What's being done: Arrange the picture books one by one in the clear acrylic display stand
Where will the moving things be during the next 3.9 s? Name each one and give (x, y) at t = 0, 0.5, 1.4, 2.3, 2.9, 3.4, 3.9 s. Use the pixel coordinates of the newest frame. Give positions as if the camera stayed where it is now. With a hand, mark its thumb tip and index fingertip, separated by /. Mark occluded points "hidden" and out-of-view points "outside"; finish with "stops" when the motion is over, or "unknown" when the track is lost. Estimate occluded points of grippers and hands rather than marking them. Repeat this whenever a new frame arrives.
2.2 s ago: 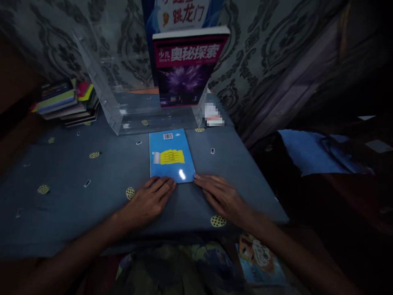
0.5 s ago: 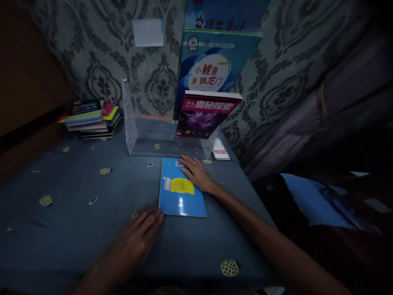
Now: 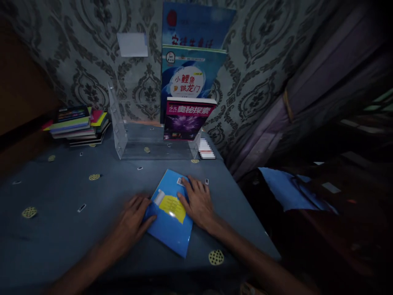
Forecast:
blue book with yellow heart cover: (170, 211) (163, 237) (173, 182) (166, 190) stops
left hand: (153, 214)/(154, 204) (162, 210)/(157, 195) (152, 189)/(163, 185) (160, 229)/(159, 194) (153, 222)/(159, 190) (172, 180)/(173, 165) (182, 206)/(190, 194)
right hand: (179, 192)/(180, 179) (174, 218)/(176, 197) (197, 200)/(187, 194) (140, 182)/(137, 172) (175, 169)/(169, 163) (180, 167)/(172, 159) (178, 168)/(172, 160)

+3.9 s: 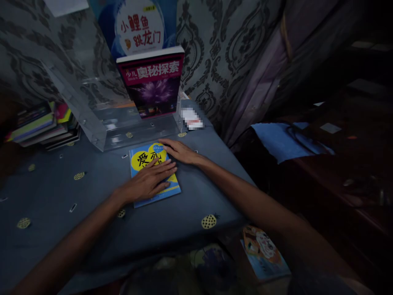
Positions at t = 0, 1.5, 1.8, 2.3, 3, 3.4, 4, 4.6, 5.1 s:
blue book with yellow heart cover: (154, 172) (154, 172) (154, 172) (138, 171) (139, 169) (140, 167) (140, 167) (137, 170) (135, 169)
left hand: (170, 184)/(178, 170) (129, 229)/(141, 217) (128, 225)/(141, 211) (141, 181)/(140, 175) (157, 173)/(155, 164) (155, 171)/(154, 165) (155, 172)/(154, 165) (157, 175)/(154, 166) (159, 170)/(155, 162)
right hand: (163, 147)/(155, 141) (139, 239)/(131, 205) (170, 211)/(165, 187) (141, 235)/(128, 228) (173, 145)/(164, 146) (174, 145)/(165, 145) (174, 145)/(165, 149) (168, 159)/(166, 163) (164, 154)/(161, 156)

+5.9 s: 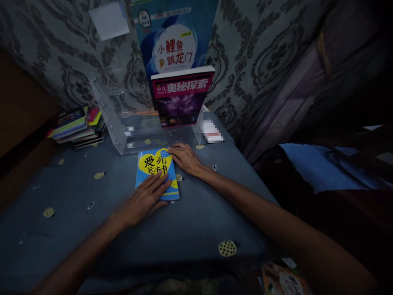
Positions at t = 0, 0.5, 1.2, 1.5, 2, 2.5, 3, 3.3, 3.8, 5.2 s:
left hand: (167, 202)/(173, 181) (166, 196)/(170, 183) (163, 192)/(171, 184) (164, 194)/(170, 185) (167, 184)/(172, 173) (171, 161)/(173, 151) (166, 195)/(171, 178) (153, 184)/(155, 167) (145, 174)/(143, 160) (145, 162)/(147, 155)
right hand: (170, 155)/(164, 152) (172, 166)/(165, 164) (174, 177)/(167, 174) (171, 184)/(168, 171) (172, 193)/(168, 162) (171, 194)/(171, 158) (172, 196)/(168, 166) (172, 197)/(167, 167) (170, 198)/(167, 166) (177, 168)/(175, 155)

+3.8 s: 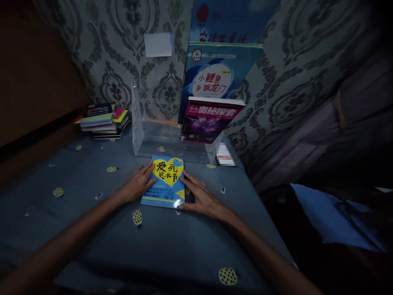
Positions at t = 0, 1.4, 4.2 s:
blue book with yellow heart cover: (165, 181) (175, 175) (181, 168)
left hand: (155, 178)/(156, 165) (164, 167)/(165, 161) (165, 163)/(165, 161)
right hand: (177, 208)/(177, 176) (191, 180)/(189, 167) (204, 182)/(200, 171)

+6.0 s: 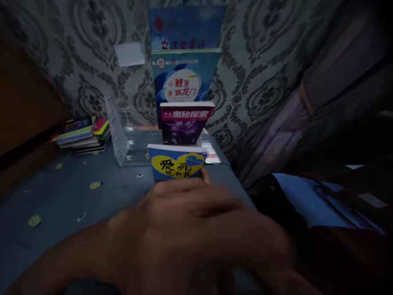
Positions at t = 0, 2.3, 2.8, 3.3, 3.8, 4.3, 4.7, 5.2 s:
blue book with yellow heart cover: hidden (174, 166) (170, 168) (164, 174) (173, 175) (187, 141) (188, 98) (187, 105)

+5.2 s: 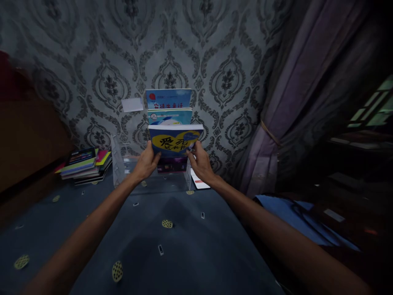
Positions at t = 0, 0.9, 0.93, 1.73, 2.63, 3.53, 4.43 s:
blue book with yellow heart cover: (175, 143) (176, 149) (176, 149) (175, 150) (172, 154) stops
left hand: (159, 152)/(158, 143) (161, 159)/(160, 152) (161, 159)/(160, 153) (162, 159)/(157, 145) (160, 157)/(156, 141) (159, 156)/(155, 143) (158, 159)/(156, 145)

